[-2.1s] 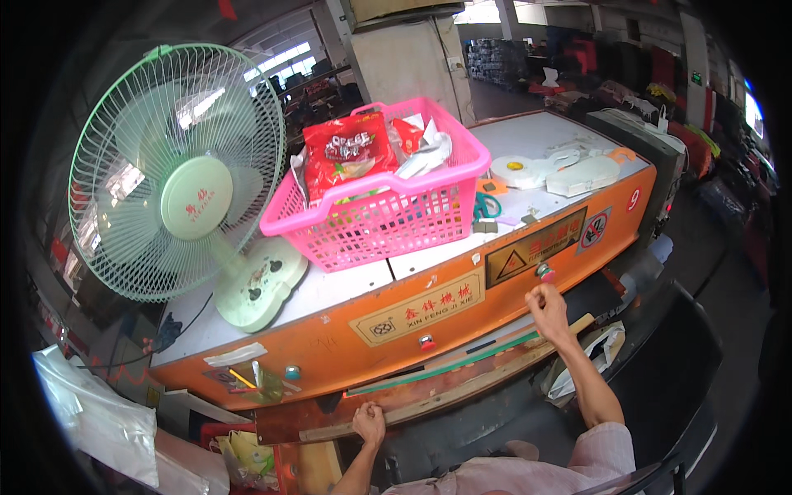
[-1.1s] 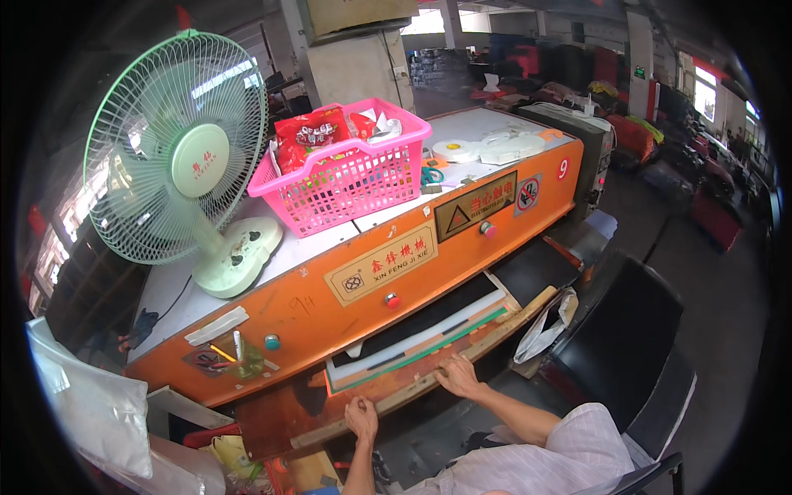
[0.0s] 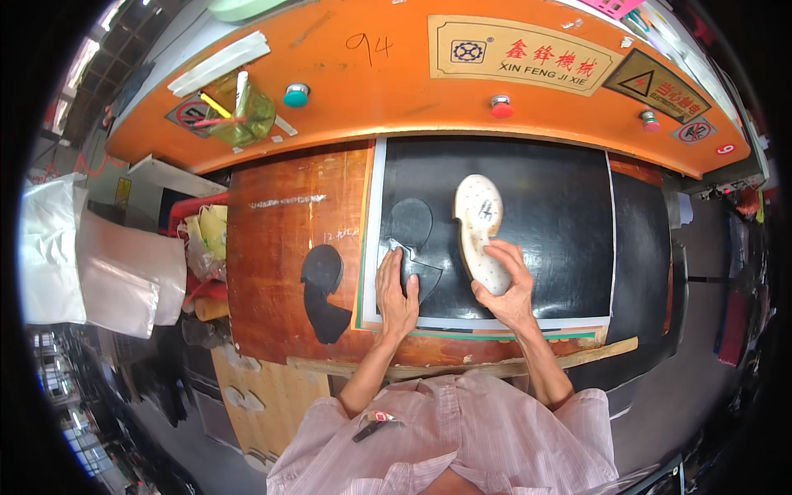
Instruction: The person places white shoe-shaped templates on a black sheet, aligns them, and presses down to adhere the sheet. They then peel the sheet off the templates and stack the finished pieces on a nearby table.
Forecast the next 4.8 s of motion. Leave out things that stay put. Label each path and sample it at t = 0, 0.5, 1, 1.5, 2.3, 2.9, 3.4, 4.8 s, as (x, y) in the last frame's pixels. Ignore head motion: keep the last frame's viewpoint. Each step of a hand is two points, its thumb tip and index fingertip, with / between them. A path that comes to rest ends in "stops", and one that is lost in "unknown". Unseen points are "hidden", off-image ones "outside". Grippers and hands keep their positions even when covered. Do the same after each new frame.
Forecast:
white shoe-shaped cutting die: (480, 231) (456, 224) (445, 170) hidden hidden (448, 173) (490, 226) hidden
wooden sliding tray with handle bar: (464, 254) (481, 246) (498, 227) (497, 214) (496, 209) (500, 237) (500, 237) (513, 197)
left hand: (412, 274)/(396, 250) (394, 302)/(391, 289) (398, 257)/(399, 251) (396, 204)/(396, 202) (400, 191)/(396, 194) (437, 208)/(419, 178) (451, 266)/(439, 238) (426, 196)/(426, 195)
right hand: (474, 285)/(483, 251) (450, 277)/(458, 249) (611, 141)/(613, 152) (636, 132)/(633, 146) (496, 205)/(498, 206) (441, 225)/(468, 197) (484, 270)/(494, 244) (575, 188)/(579, 183)

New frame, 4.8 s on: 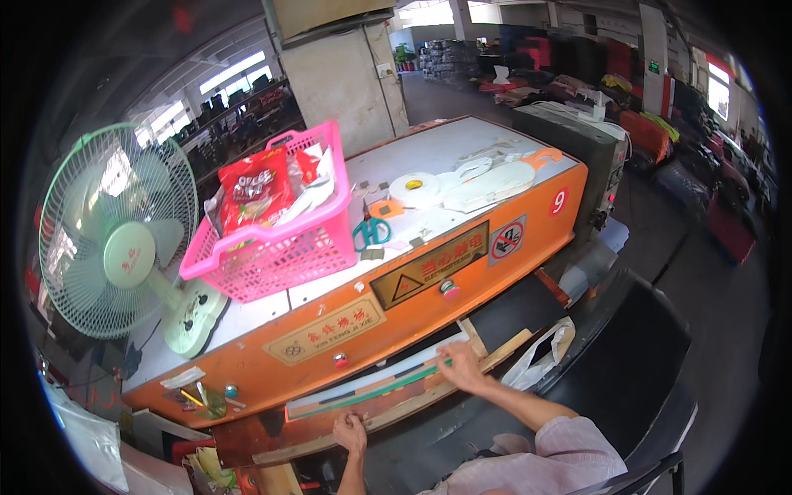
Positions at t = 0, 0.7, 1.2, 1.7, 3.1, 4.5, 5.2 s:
white shoe-shaped cutting die: hidden (382, 358) (390, 392) (446, 401) hidden (461, 406) (550, 383)
large glossy black sheet: (378, 405) (378, 405) (378, 405) (378, 405) hidden (417, 410) (451, 417)
wooden sliding tray with handle bar: (396, 394) (398, 409) (405, 426) (405, 426) (399, 401) (433, 425) (433, 425)
left hand: (351, 416)/(353, 415) (357, 416)/(358, 418) (396, 415)/(371, 402) (426, 446)/(406, 432) (371, 408)/(371, 409) (448, 447)/(435, 425) (462, 467)/(447, 443)
right hand: (436, 360)/(438, 354) (427, 392)/(429, 387) (402, 422)/(407, 398) (456, 428)/(458, 405) (444, 374)/(445, 365) (471, 437)/(477, 414) (547, 418)/(555, 406)

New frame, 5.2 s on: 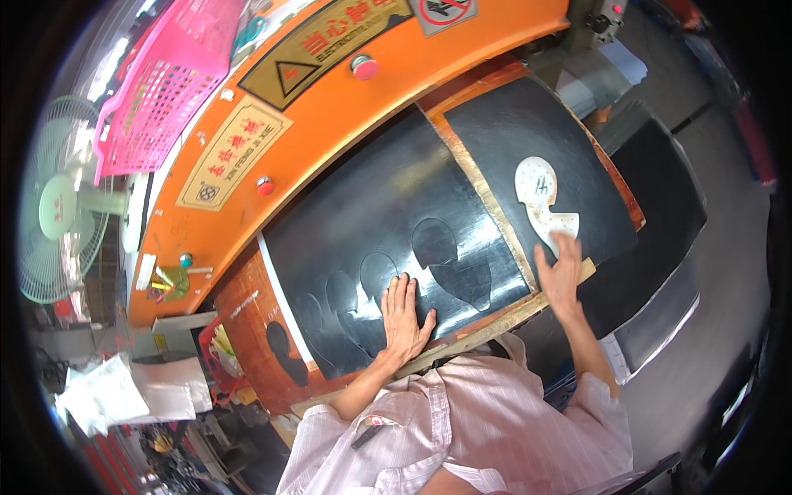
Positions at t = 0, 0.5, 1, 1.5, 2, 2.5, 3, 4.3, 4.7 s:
large glossy black sheet: (390, 241) (389, 245) (374, 255) (374, 262) (395, 259) (391, 259) (375, 265) (356, 262) (356, 262)
bunch of black shoe-shaped cut pieces: (448, 262) (457, 265) (408, 215) (415, 301) (311, 239) (371, 315) (372, 307) (249, 321) (275, 368)
left hand: (433, 308)/(413, 274) (473, 311)/(474, 259) (387, 222)/(413, 229) (412, 329)/(423, 295) (303, 250)/(328, 250) (374, 328)/(382, 303) (366, 334)/(383, 312) (220, 319)/(240, 315) (256, 370)/(264, 358)
right hand: (540, 252)/(551, 237) (498, 289)/(492, 284) (509, 290)/(497, 295) (442, 330)/(440, 324) (445, 314)/(432, 318) (384, 350)/(395, 331) (397, 341)/(397, 331) (345, 395)/(348, 385) (300, 385)/(300, 370)

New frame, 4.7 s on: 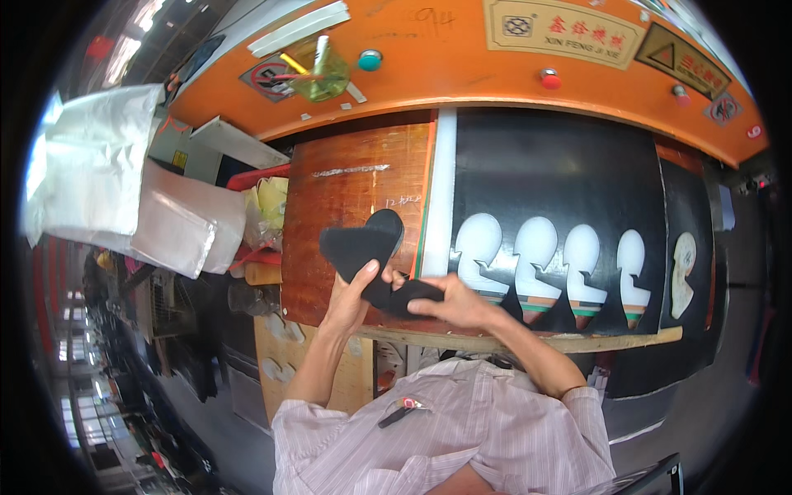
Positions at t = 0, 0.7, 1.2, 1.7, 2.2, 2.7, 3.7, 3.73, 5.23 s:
white shoe-shaped cutting die: (682, 273) (682, 273) (682, 273) (680, 261) (679, 261) (643, 232) (499, 124) stops
large glossy black sheet: (557, 217) (557, 217) (557, 217) (568, 212) (604, 238) (573, 232) (584, 162) stops
wooden sliding tray with handle bar: (520, 229) (520, 229) (520, 229) (520, 229) (520, 229) (520, 229) (520, 228) (520, 217) (522, 175)
bunch of black shoe-shaped cut pieces: (375, 270) (392, 253) (390, 263) (382, 248) stops
left hand: (378, 262)/(386, 251) (411, 289)/(369, 266) (406, 299)/(372, 274) (561, 332)/(578, 301) (565, 353)/(565, 347) (440, 273)/(442, 260) (429, 272)/(426, 269) (431, 262)/(428, 260) (432, 160)/(424, 181)
right hand: (413, 309)/(412, 288) (413, 244)/(377, 213) (400, 265)/(382, 222) (665, 279)/(684, 270) (661, 286)/(677, 269) (615, 266)/(631, 242) (582, 184)/(588, 178) (598, 172)/(602, 170) (566, 187)/(572, 177)

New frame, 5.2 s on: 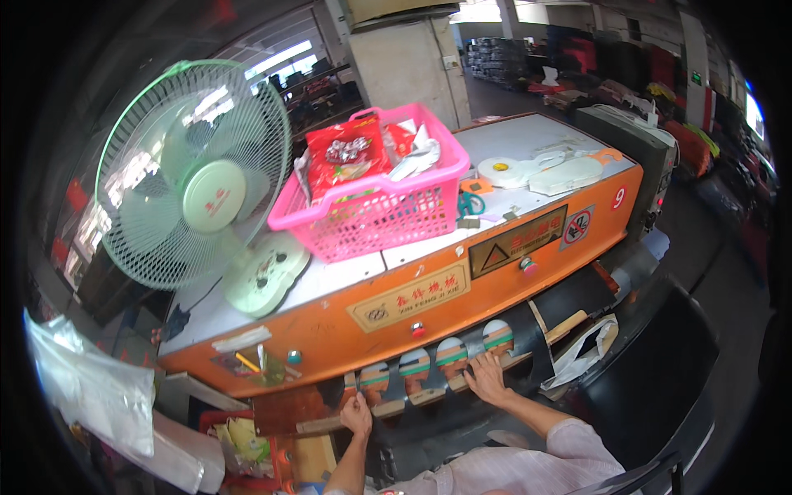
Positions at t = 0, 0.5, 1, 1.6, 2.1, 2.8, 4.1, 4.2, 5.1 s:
white shoe-shaped cutting die: (371, 388) (371, 388) (369, 401) (418, 393) (417, 369) hidden (436, 397) (451, 392) (459, 347)
wooden sliding tray with handle bar: (433, 377) (425, 391) (433, 413) (433, 413) (440, 397) (439, 372) (449, 409) (449, 409) (450, 392)
left hand: (359, 393)/(359, 408) (376, 411)/(378, 418) (394, 419)/(376, 408) (404, 447)/(392, 435) (417, 443)/(410, 442) (391, 390)/(391, 393) (444, 422)/(422, 406) (452, 431)/(433, 416) (452, 434)/(448, 430)
right hand: (466, 374)/(469, 364) (478, 396)/(471, 391) (397, 427)/(400, 402) (453, 429)/(449, 411) (435, 379)/(438, 367) (499, 347)/(504, 340) (449, 427)/(451, 405) (469, 425)/(466, 401) (466, 366)/(469, 346)

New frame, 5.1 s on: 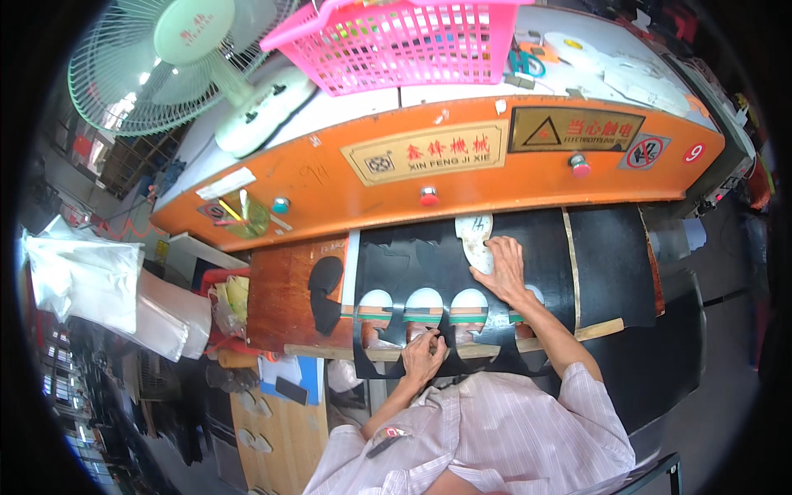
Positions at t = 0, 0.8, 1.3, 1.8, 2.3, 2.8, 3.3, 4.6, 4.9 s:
white shoe-shaped cutting die: (475, 241) (481, 228) (484, 220) (479, 273) (551, 305) (610, 323) stops
large glossy black sheet: (464, 278) (464, 278) (464, 278) (464, 278) (464, 278) (503, 313) (503, 311) (464, 336) (460, 334)
wooden sliding tray with handle bar: (452, 291) (455, 259) (453, 268) (462, 318) stops
black shoe-shaped cut piece: hidden hidden hidden hidden (497, 330) (497, 330) (502, 348) (446, 376) (443, 359)
left hand: (440, 339)/(437, 333) (428, 273)/(426, 273) (435, 285)/(433, 284) (448, 312)/(443, 285) (475, 340)/(466, 309) (478, 385)/(471, 345) (479, 400)/(497, 355) (435, 397)/(464, 373) (448, 378)/(465, 365)
right hand: (477, 266)/(487, 244) (501, 260)/(510, 255) (499, 272)/(507, 268) (481, 317)/(504, 286) (545, 333)/(556, 312) (556, 375)/(558, 371) (502, 400)/(502, 391) (470, 397)/(470, 394) (478, 397)/(476, 397)

